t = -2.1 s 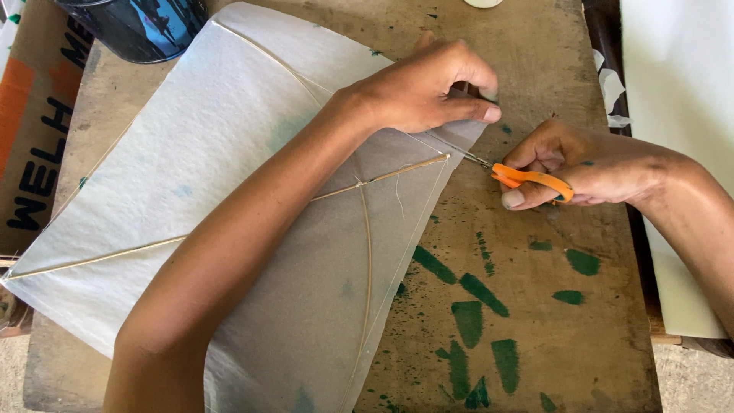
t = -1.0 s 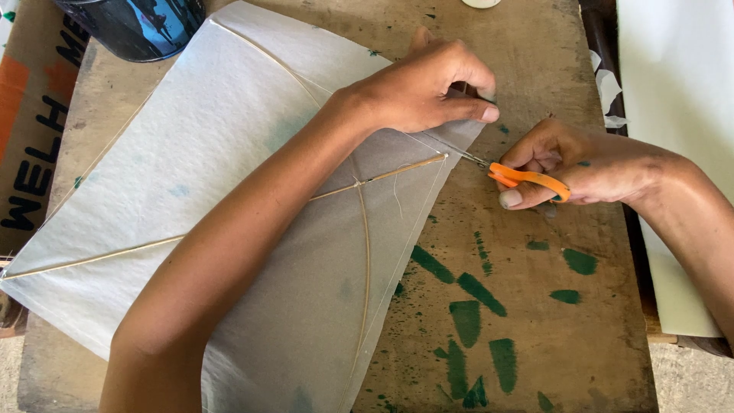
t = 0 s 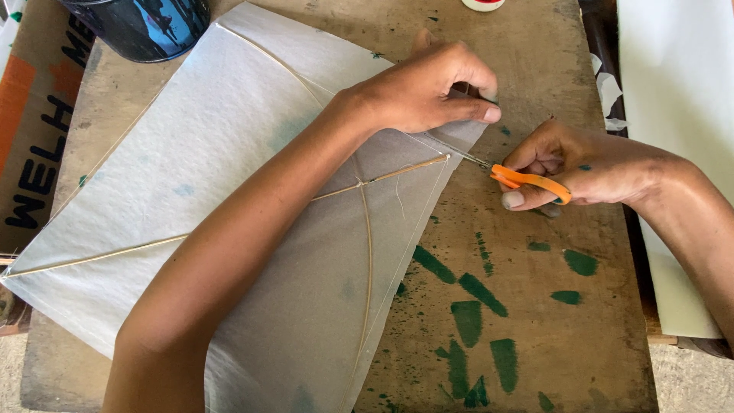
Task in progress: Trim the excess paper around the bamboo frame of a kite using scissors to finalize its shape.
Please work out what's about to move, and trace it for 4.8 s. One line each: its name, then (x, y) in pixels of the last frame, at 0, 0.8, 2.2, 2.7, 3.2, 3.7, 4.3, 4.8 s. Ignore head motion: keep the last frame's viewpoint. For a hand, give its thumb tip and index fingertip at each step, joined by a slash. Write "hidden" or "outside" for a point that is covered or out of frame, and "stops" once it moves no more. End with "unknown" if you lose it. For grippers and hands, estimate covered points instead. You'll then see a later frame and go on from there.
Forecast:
orange-handled scissors: (508, 177) (507, 177) (507, 177) (506, 177) (505, 178) (492, 169) (477, 156) (476, 156)
right hand: (501, 206)/(549, 207) (499, 209)/(546, 209) (499, 211)/(543, 214) (499, 213)/(543, 214) (497, 211)/(545, 212) (484, 199)/(501, 210) (469, 185)/(503, 193) (468, 186)/(491, 194)

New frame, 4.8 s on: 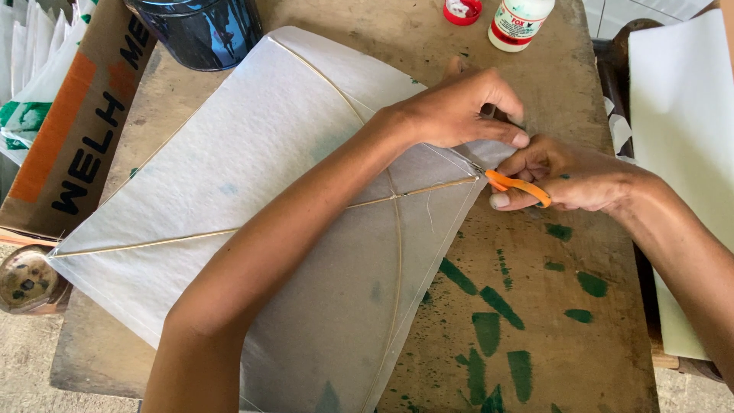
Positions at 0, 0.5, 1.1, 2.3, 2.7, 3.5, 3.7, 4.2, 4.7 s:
left hand: (528, 141)/(481, 133) (497, 116)/(463, 118) (495, 120)/(465, 122) (496, 122)/(470, 125) stops

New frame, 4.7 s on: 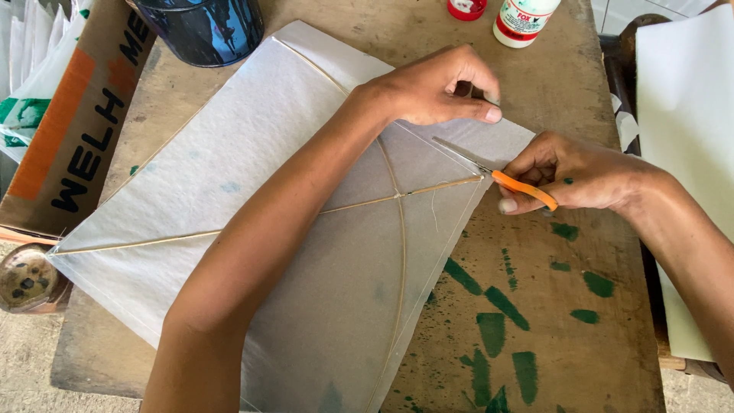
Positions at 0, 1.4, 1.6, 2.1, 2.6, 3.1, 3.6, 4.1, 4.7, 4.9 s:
orange-handled scissors: (503, 179) (493, 164) (491, 161) (484, 160) (484, 161) (484, 165) (475, 160) stops
left hand: (500, 119)/(476, 123) (507, 118)/(474, 119) (511, 119)/(477, 120) (506, 112)/(470, 110) (466, 80)/(458, 95) (461, 94)/(444, 99) stops
right hand: (497, 211)/(520, 218) (492, 188)/(499, 146) (489, 185)/(497, 150) (480, 184)/(477, 177) (477, 188)/(490, 197) (472, 194)/(501, 188) (463, 185)/(466, 171) (465, 187)/(464, 170) (464, 187)/(479, 184) (463, 186)/(505, 175)

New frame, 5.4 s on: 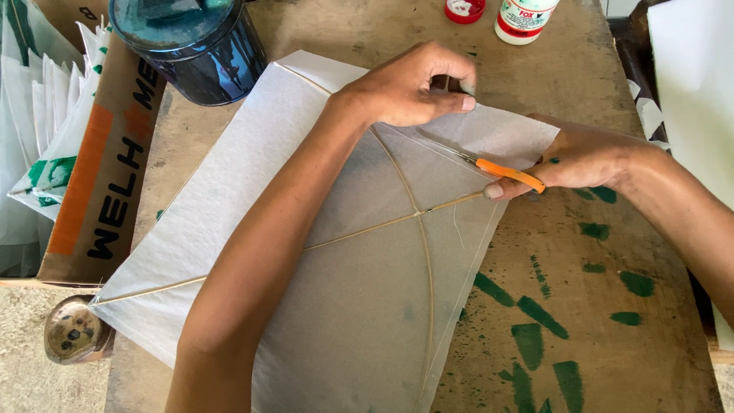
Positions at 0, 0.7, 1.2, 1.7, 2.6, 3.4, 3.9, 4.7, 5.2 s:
orange-handled scissors: (491, 168) (491, 168) (490, 168) (491, 168) (491, 169) (492, 165) (479, 153) (523, 158) (471, 148)
left hand: (470, 104)/(453, 110) (468, 104)/(452, 111) (469, 105)/(454, 112) (468, 104)/(457, 112) (471, 105)/(459, 111) (447, 87)/(402, 83) (439, 80)/(414, 88) (437, 78)/(412, 85) (440, 70)/(413, 73)
right hand: (486, 195)/(484, 174) (483, 196)/(496, 182) (487, 198)/(492, 179) (489, 197)/(489, 177) (486, 199)/(516, 184) (492, 196)/(482, 180) (474, 183)/(457, 154) (483, 180)/(507, 175) (469, 183)/(507, 162)

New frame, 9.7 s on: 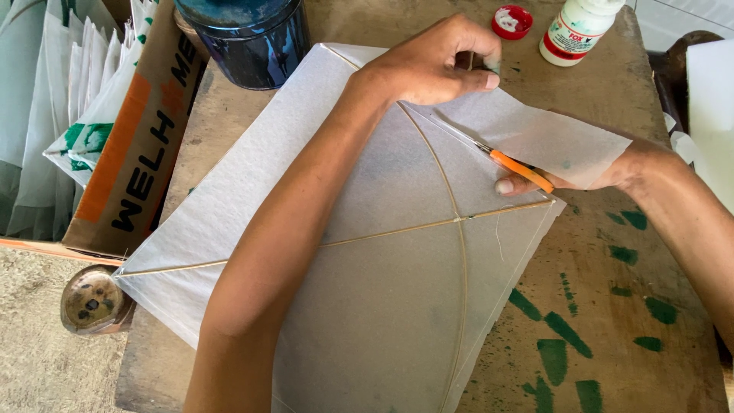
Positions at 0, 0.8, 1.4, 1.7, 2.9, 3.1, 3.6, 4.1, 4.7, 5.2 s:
orange-handled scissors: (505, 161) (505, 161) (505, 160) (506, 155) (568, 130) (530, 89) (485, 114) (492, 138) (529, 175) (524, 186)
white paper kite with bamboo frame: (353, 239) (354, 238) (354, 238) (355, 237) (352, 238) (357, 241) (353, 249) (362, 272) (362, 281) (367, 283)
white paper offcut strip: hidden hidden hidden hidden hidden hidden (562, 114) (512, 119) stops
left hand: (495, 81)/(475, 87) (495, 82)/(473, 86) (495, 82)/(474, 84) (495, 80)/(475, 85) (461, 108)/(438, 95) (471, 104)/(447, 94) (470, 103)/(442, 94) (473, 118)/(451, 113) (438, 140)/(415, 122) (441, 122)/(421, 118)
right hand: (496, 189)/(534, 174) (497, 189)/(536, 175) (494, 188)/(532, 173) (497, 186)/(535, 172) (538, 164)/(538, 147) (483, 115)/(496, 108) (462, 153)/(469, 120) (472, 178)/(480, 138) (518, 213)/(528, 208) (518, 226)/(541, 217)

